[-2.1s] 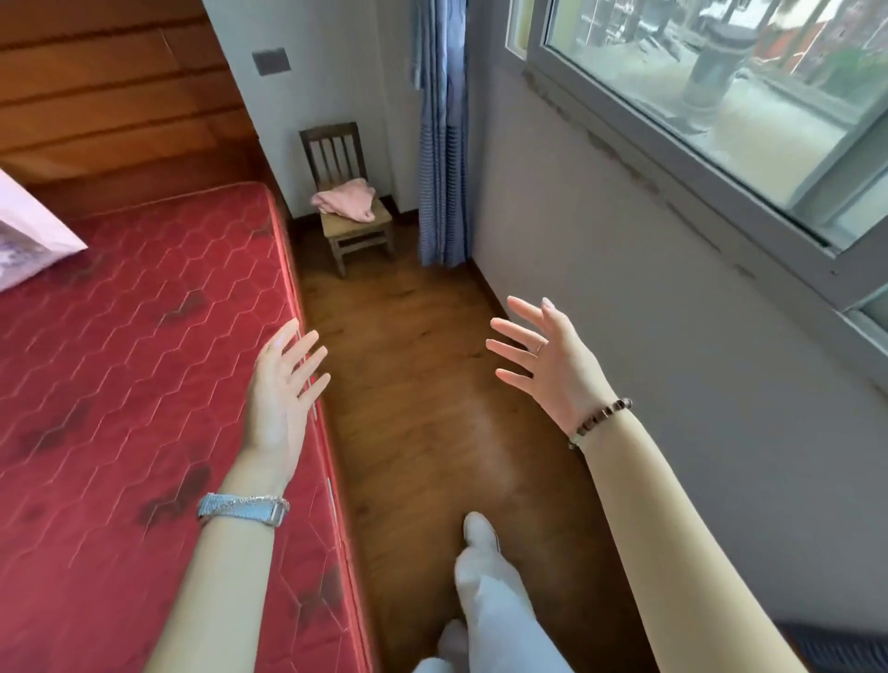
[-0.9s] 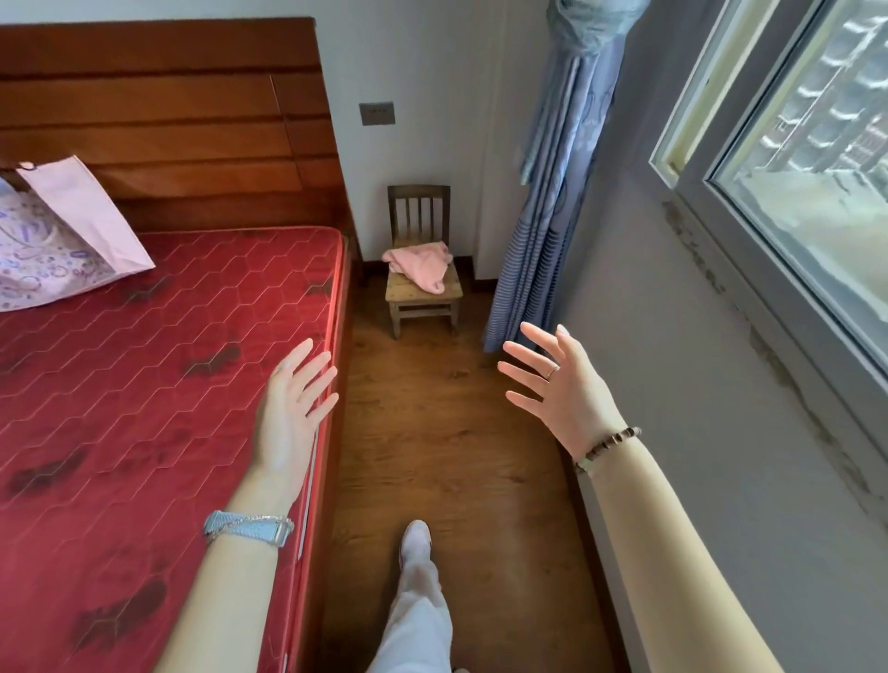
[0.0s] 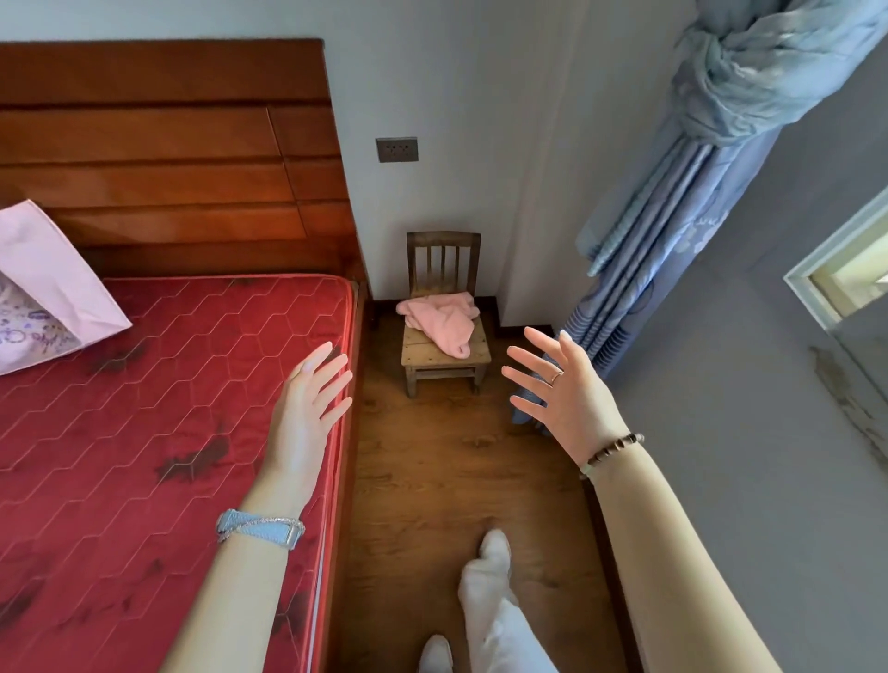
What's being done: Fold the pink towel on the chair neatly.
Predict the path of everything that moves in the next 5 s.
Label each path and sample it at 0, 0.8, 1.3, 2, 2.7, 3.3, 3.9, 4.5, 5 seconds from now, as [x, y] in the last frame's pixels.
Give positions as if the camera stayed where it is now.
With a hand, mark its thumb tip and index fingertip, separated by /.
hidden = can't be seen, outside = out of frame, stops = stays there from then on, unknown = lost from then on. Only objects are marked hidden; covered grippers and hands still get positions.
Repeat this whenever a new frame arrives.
pink towel: [443, 321] [443, 321] [443, 321] [443, 321] [440, 321] [439, 299] [395, 242] [275, 273] [202, 326]
left hand: [307, 363]/[331, 343] [367, 262]/[377, 254] [361, 250]/[371, 245] [404, 277]/[406, 279] [423, 316]/[415, 317] [413, 285]/[414, 285] [352, 223]/[355, 222] [232, 270]/[237, 263] [149, 340]/[147, 336]
right hand: [556, 335]/[523, 330] [519, 227]/[496, 238] [484, 221]/[467, 229] [479, 275]/[471, 281] [462, 320]/[460, 320] [467, 287]/[463, 281] [414, 185]/[408, 181] [292, 217]/[281, 206] [191, 265]/[174, 251]

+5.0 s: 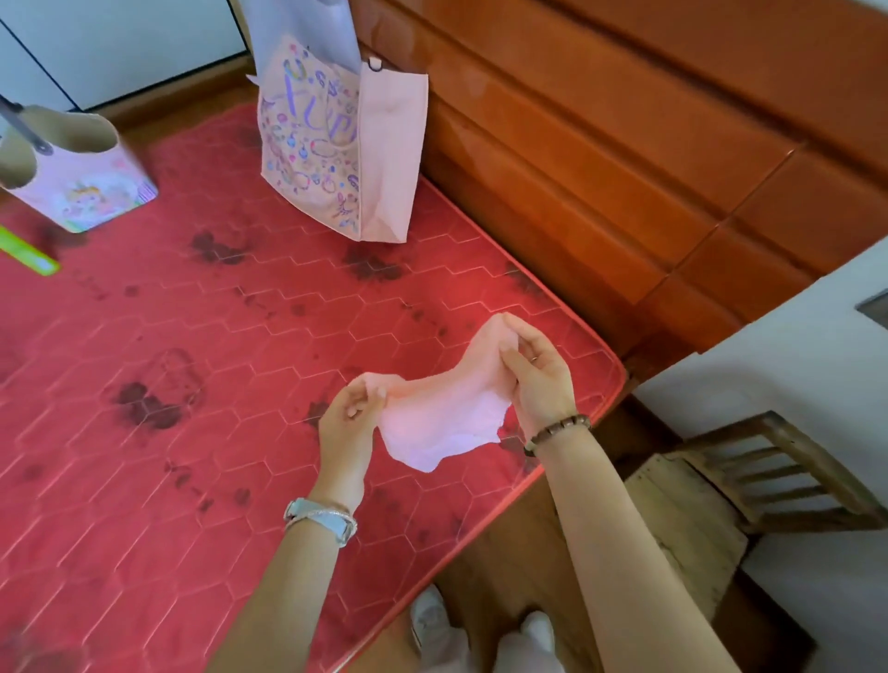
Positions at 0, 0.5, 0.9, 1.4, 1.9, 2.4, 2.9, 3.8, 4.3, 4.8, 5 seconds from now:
pink towel: [444, 407] [394, 439] [402, 460] [412, 462] [406, 469] [402, 481] [401, 473] [309, 369] [119, 235] outside outside
left hand: [382, 389]/[384, 384] [361, 482]/[360, 488] [338, 482]/[320, 479] [364, 418]/[358, 420] [332, 452]/[338, 448] [356, 456]/[341, 447] [349, 417]/[351, 413] [147, 314]/[156, 345] outside outside outside
right hand: [499, 349]/[498, 317] [450, 453]/[445, 436] [454, 444]/[468, 438] [446, 404]/[450, 409] [462, 429]/[460, 425] [457, 467]/[463, 449] [453, 434]/[452, 435] [384, 281]/[379, 287] outside outside outside

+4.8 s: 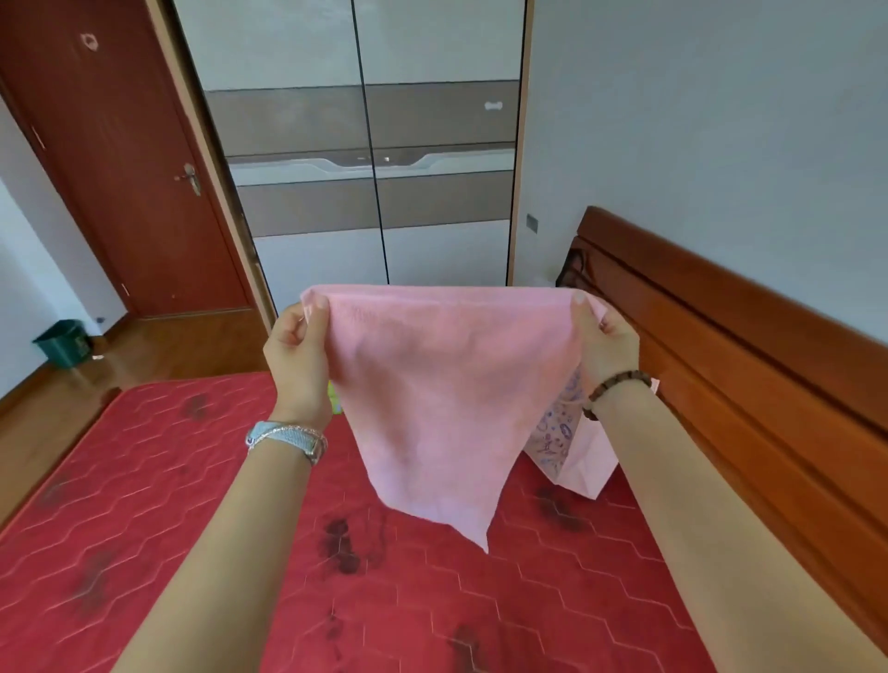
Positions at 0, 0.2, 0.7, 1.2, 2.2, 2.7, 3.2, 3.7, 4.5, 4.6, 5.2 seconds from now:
pink towel: [444, 395] [438, 449] [441, 651] outside outside outside outside outside outside outside outside
left hand: [320, 300]/[317, 327] [323, 388]/[326, 409] [329, 617]/[331, 636] outside outside outside outside outside outside outside outside
right hand: [574, 292]/[563, 308] [566, 371]/[566, 382] [550, 571]/[549, 592] outside outside outside outside outside outside outside outside/[530, 667]

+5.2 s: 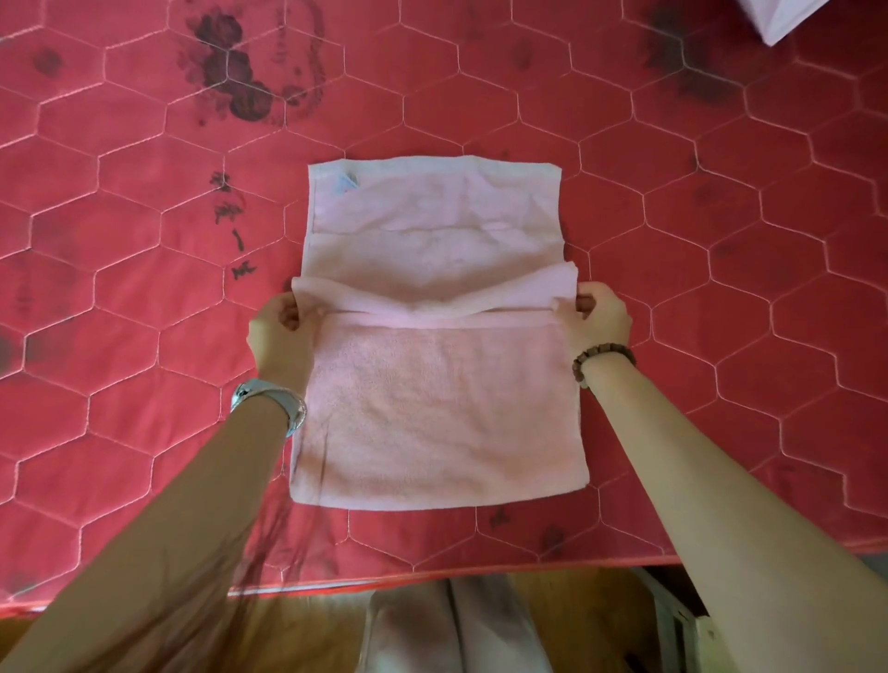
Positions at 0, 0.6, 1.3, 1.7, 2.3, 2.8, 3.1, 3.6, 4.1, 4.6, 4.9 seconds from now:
pink towel: [437, 330] [437, 329] [435, 332] [438, 344] [439, 350] [438, 349] [439, 351] [438, 362] [439, 356] [443, 325] [447, 385]
left hand: [311, 306]/[302, 304] [309, 413]/[297, 406] [297, 420]/[294, 418] [290, 468]/[292, 465] [308, 506]/[307, 500] [300, 412]/[297, 399] [280, 358]/[278, 348] [306, 219]/[299, 209] [320, 168]/[320, 157] [269, 124]/[271, 122] [274, 293]/[296, 292]
right hand: [560, 297]/[571, 290] [567, 407]/[580, 403] [575, 431]/[583, 420] [594, 470]/[601, 457] [588, 506]/[600, 486] [578, 398]/[577, 386] [581, 343]/[590, 325] [559, 217]/[574, 201] [551, 178]/[566, 153] [591, 128]/[593, 123] [585, 279]/[575, 262]

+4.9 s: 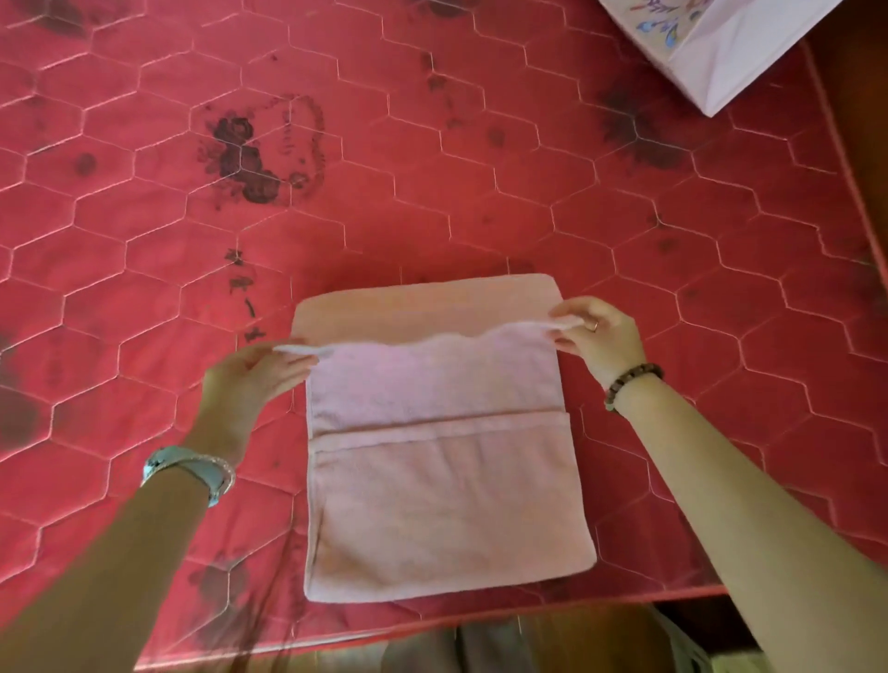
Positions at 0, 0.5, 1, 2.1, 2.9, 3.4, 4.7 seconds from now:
left hand: [283, 357]/[303, 355] [318, 425]/[316, 401] [319, 432]/[316, 410] [379, 357]/[339, 317] [427, 461]/[405, 417] [356, 476]/[330, 430] [325, 600]/[343, 534]
right hand: [563, 329]/[551, 315] [557, 392]/[548, 372] [563, 408]/[542, 384] [473, 344]/[498, 299] [446, 463]/[455, 412] [517, 457]/[542, 409] [579, 562]/[545, 510]

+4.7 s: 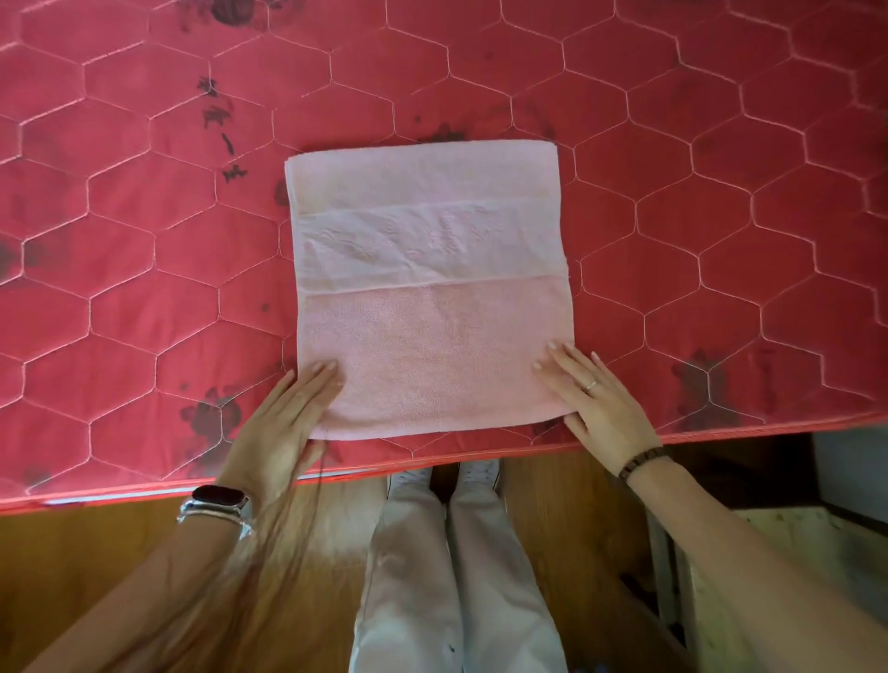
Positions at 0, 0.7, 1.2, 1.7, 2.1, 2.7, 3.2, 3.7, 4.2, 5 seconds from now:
pink towel: [431, 289] [434, 277] [432, 234] [431, 225] stops
left hand: [319, 434]/[336, 376] [295, 371]/[297, 362] [286, 197]/[286, 211] [293, 163]/[289, 175] [290, 175]/[267, 173] [421, 233]/[410, 183] [360, 202]/[311, 156] [389, 233]/[363, 177] [347, 243]/[316, 191] [311, 244]/[286, 243]
right hand: [570, 411]/[540, 360] [584, 339]/[583, 338] [574, 188]/[576, 206] [561, 161]/[563, 182] [561, 160]/[573, 149] [430, 224]/[432, 176] [492, 192]/[515, 146] [457, 239]/[469, 185] [521, 231]/[550, 178] [426, 224]/[423, 193]

